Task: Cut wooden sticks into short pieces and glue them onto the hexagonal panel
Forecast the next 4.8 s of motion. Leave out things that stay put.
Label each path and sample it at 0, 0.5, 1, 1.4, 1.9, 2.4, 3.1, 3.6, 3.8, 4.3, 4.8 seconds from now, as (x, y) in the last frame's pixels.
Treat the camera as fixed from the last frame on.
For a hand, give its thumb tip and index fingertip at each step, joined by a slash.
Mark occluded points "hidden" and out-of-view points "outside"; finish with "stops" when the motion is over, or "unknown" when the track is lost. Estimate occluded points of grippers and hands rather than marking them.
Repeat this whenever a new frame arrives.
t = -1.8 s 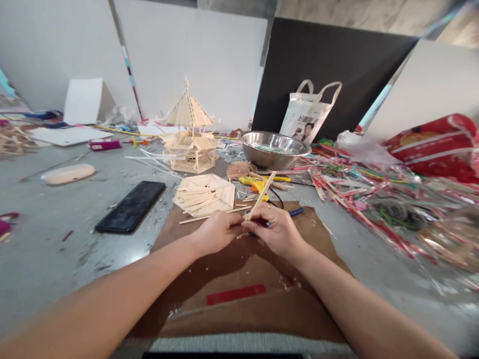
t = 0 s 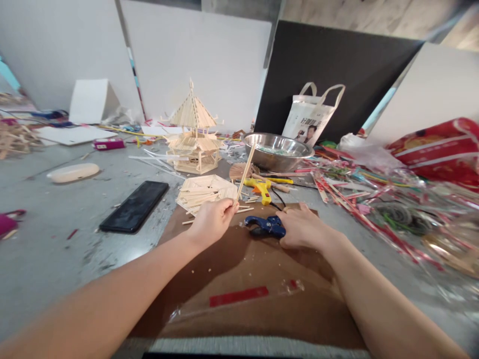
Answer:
blue pipe cutter: (277, 228) (272, 209) (266, 212) stops
long wooden stick: (244, 177) (239, 171) (249, 178) (260, 186) (261, 188) (260, 187) (260, 187) (264, 184) (263, 185) (270, 184) (272, 185)
left hand: (237, 208)/(230, 219) (229, 203)/(224, 213) (230, 205)/(229, 208) (229, 209)/(229, 210) (231, 212)/(230, 214) (233, 213)/(231, 215) (234, 212)/(231, 215) (238, 209)/(235, 206) (236, 208)/(236, 208) (238, 205)/(237, 203) (237, 206)/(239, 209)
right hand: (286, 240)/(280, 228) (273, 220)/(275, 209) (263, 223)/(265, 210) (260, 226)/(261, 208) (259, 226)/(261, 214) (260, 226)/(262, 216) (262, 225)/(263, 218) (262, 224)/(264, 215) (262, 225)/(263, 215) (263, 222)/(263, 207) (260, 224)/(260, 207)

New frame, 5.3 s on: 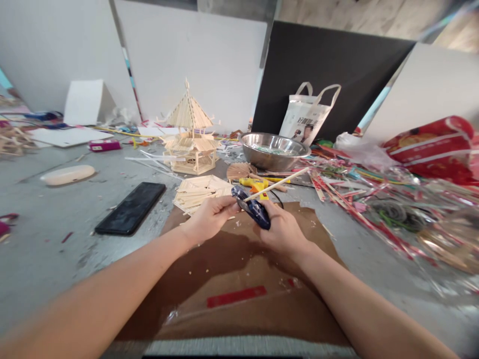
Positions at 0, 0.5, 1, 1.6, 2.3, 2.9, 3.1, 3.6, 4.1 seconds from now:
long wooden stick: (272, 186) (273, 189) (271, 190) (269, 185) (268, 189) (264, 192) (264, 192) (266, 188) (263, 185)
left hand: (241, 207)/(247, 210) (243, 210)/(240, 220) (237, 210)/(238, 221) (240, 207)/(241, 215) (241, 210)/(246, 214) (238, 212)/(238, 221) (238, 212)/(238, 221) (239, 210)/(239, 220) (240, 208)/(243, 214)
right hand: (258, 223)/(255, 205) (258, 226)/(255, 204) (258, 227)/(255, 209) (258, 223)/(259, 216) (258, 224)/(255, 206) (259, 228)/(253, 207) (258, 226)/(254, 211) (259, 226)/(257, 217) (259, 225)/(259, 217)

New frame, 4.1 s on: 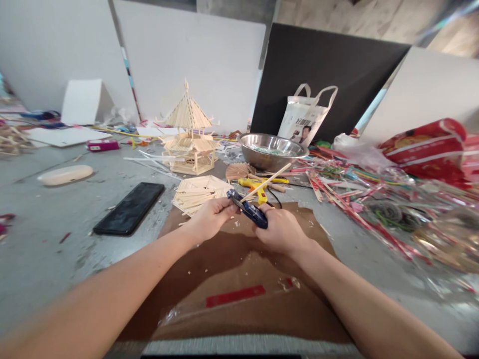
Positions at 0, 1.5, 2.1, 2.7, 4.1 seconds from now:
blue pipe cutter: (257, 215) (260, 217) (261, 214) (255, 222) (245, 225)
long wooden stick: (262, 185) (272, 191) (254, 184) (260, 201) (249, 214)
left hand: (239, 207)/(242, 213) (243, 214)/(240, 225) (236, 203)/(230, 214) (235, 210)/(232, 216) (241, 217)/(234, 222)
right hand: (258, 225)/(257, 217) (262, 227)/(252, 204) (257, 222)/(261, 209) (248, 229)/(253, 211) (250, 217)/(254, 224)

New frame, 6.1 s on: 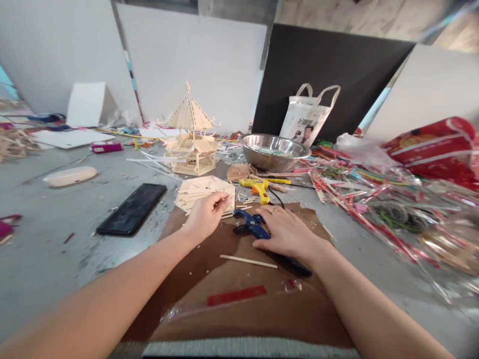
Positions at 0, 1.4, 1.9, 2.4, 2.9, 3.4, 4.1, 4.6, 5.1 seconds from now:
blue pipe cutter: (262, 231) (269, 207) (272, 208) (272, 208) (262, 215) stops
short wooden stick piece: (222, 200) (232, 220) (238, 211) (235, 211) (238, 218) (232, 217) (232, 219) hidden hidden
left hand: (230, 201)/(231, 200) (226, 219)/(222, 223) (241, 215)/(237, 225) (246, 215)/(243, 220) (251, 218)/(250, 225) (245, 213)/(240, 217) (240, 218)/(239, 222) (223, 212)/(221, 218) (222, 217)/(222, 220)
right hand: (255, 241)/(256, 213) (271, 216)/(270, 209) (265, 220)/(254, 204) (266, 219)/(258, 206) (261, 231)/(249, 214) (262, 227)/(249, 202) (262, 227)/(251, 206) (263, 225)/(254, 202) (262, 224)/(254, 201)

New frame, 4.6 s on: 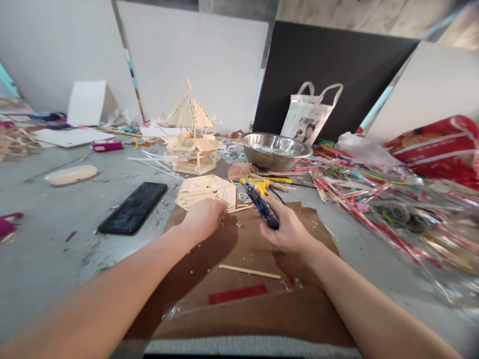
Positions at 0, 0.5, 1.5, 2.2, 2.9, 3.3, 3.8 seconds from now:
blue pipe cutter: (266, 211) (266, 212) (264, 211) (263, 204) (282, 189) (296, 185) (297, 186)
long wooden stick: (249, 271) (249, 271) (256, 277) (218, 255) (240, 196) (261, 203) (277, 220)
left hand: (225, 211)/(222, 217) (224, 216)/(224, 219) (257, 275)/(250, 277) (228, 251)/(224, 252) (233, 205)/(231, 210) (257, 204)/(252, 206) (278, 215)/(273, 212)
right hand: (265, 224)/(256, 201) (264, 223)/(256, 200) (263, 221)/(257, 198) (265, 214)/(261, 201) (273, 198)/(274, 189) (281, 191)/(284, 186) (283, 192)/(287, 182)

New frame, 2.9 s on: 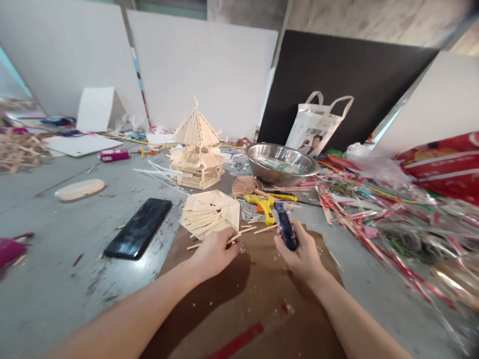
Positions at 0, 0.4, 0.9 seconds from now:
blue pipe cutter: (287, 229) (302, 228) (303, 228)
long wooden stick: (243, 232) (265, 239) (281, 257)
left hand: (236, 243)/(234, 247) (260, 240)/(256, 240) (281, 251)/(276, 245)
right hand: (277, 238)/(278, 228) (286, 233)/(289, 227) (288, 232)/(292, 222)

